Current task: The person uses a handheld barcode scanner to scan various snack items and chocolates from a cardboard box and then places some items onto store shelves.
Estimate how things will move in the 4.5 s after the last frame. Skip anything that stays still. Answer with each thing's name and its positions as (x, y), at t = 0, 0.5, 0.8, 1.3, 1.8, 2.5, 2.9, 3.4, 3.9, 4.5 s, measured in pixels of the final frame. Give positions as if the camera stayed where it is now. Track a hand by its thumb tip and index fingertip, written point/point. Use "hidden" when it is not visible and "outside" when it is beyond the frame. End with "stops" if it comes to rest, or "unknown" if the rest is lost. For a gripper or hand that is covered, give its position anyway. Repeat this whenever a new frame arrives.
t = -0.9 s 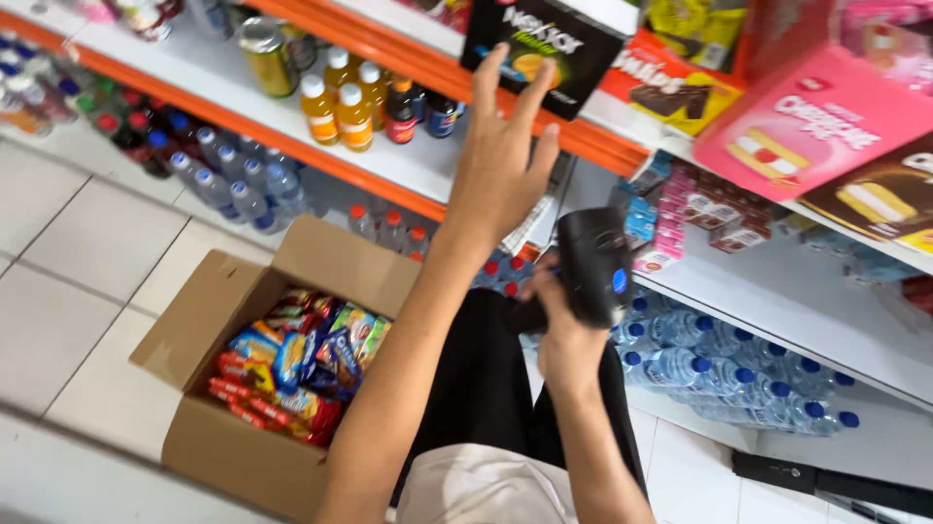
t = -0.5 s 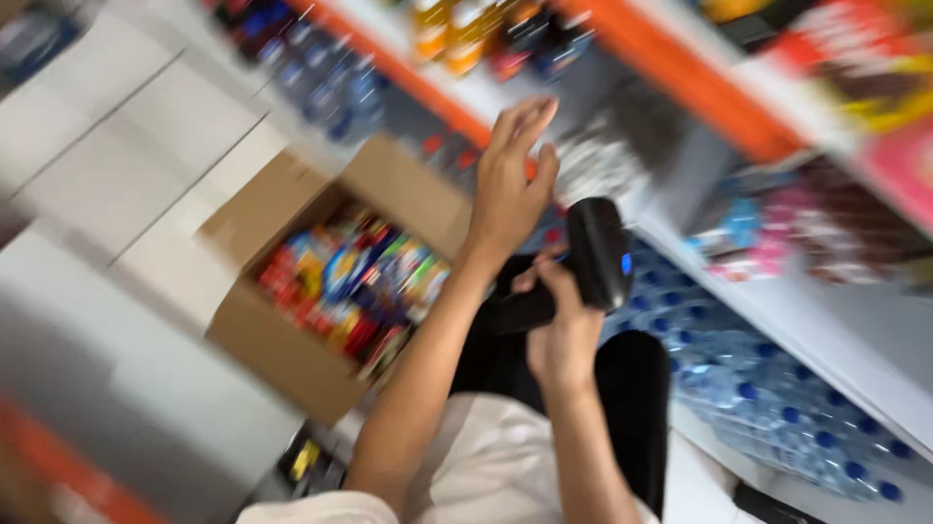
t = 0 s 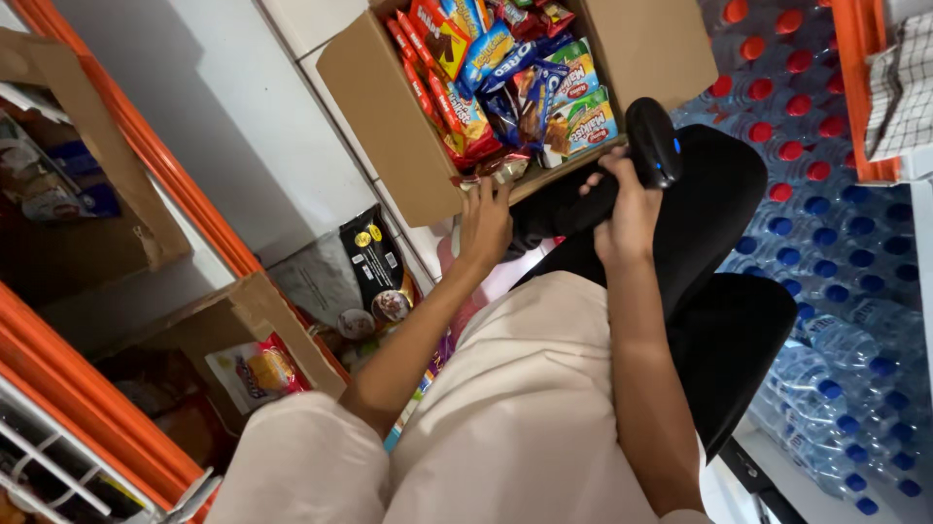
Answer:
black handheld barcode scanner: (650, 144) (662, 141) (659, 138) (649, 142) (656, 142) (618, 143) (643, 158) (759, 193) (851, 234) (769, 258)
dark blue snack packet: (541, 99) (541, 99) (541, 99) (529, 83) (526, 77) (566, 94) (597, 82) (747, 175) (909, 301) (884, 250)
left hand: (503, 216)/(506, 186) (492, 196)/(501, 182) (498, 192)/(509, 171) (546, 137)/(534, 96) (527, 106)/(504, 75) (544, 105)/(552, 83) (563, 101)/(566, 68) (636, 141)/(637, 90) (748, 258)/(742, 219) (729, 210)/(772, 146)
right hand: (608, 161)/(617, 154) (619, 157)/(628, 151) (616, 156)/(625, 149) (609, 156)/(615, 150) (617, 154)/(623, 149) (579, 160)/(584, 154) (598, 164)/(610, 154) (691, 184)/(725, 173) (763, 233)/(798, 222) (732, 287)/(776, 262)

